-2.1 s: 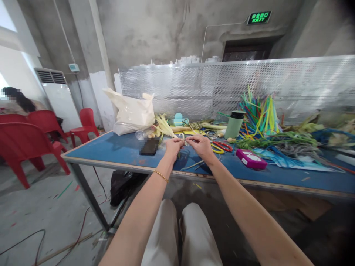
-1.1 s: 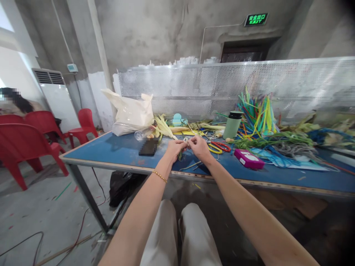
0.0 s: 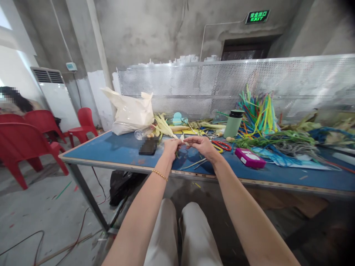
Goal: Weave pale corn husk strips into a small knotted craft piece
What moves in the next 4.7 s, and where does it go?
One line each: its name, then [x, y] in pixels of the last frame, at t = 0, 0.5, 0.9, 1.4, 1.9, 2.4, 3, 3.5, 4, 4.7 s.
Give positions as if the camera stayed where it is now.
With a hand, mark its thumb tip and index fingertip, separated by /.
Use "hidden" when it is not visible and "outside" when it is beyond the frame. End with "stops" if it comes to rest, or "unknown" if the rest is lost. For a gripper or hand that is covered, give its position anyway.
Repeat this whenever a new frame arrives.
left hand: [184, 143]/[183, 143] [187, 145]/[186, 144] [190, 146]/[189, 147] [192, 146]/[188, 144] [194, 144]/[188, 145] [195, 145]/[188, 145] [191, 143]/[185, 143] stops
right hand: [189, 145]/[184, 142] [187, 141]/[185, 141] [187, 141]/[187, 142] [189, 140]/[188, 142] [189, 140]/[189, 141] [187, 140]/[190, 143] [192, 139]/[193, 139] [192, 140]/[190, 137] [190, 143]/[187, 141] [188, 140]/[188, 142]

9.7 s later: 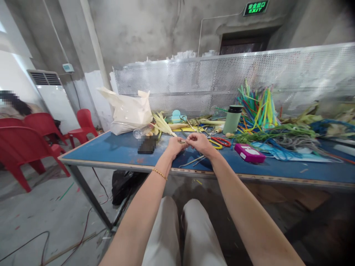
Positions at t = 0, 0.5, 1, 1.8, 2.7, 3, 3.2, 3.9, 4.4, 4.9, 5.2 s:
left hand: [193, 145]/[187, 145] [187, 137]/[181, 138] [187, 137]/[183, 138] [193, 143]/[188, 143] [186, 139]/[184, 138] [186, 139]/[183, 139] [187, 139]/[184, 139] [187, 139]/[184, 139] [186, 138]/[183, 140] [186, 139]/[181, 140] [189, 138]/[186, 141]

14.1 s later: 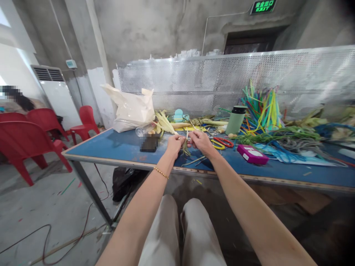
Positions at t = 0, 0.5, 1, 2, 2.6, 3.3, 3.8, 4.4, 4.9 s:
right hand: [187, 134]/[189, 138] [187, 140]/[188, 141] [187, 141]/[188, 140] [188, 142]/[188, 142] [188, 140]/[188, 141] stops

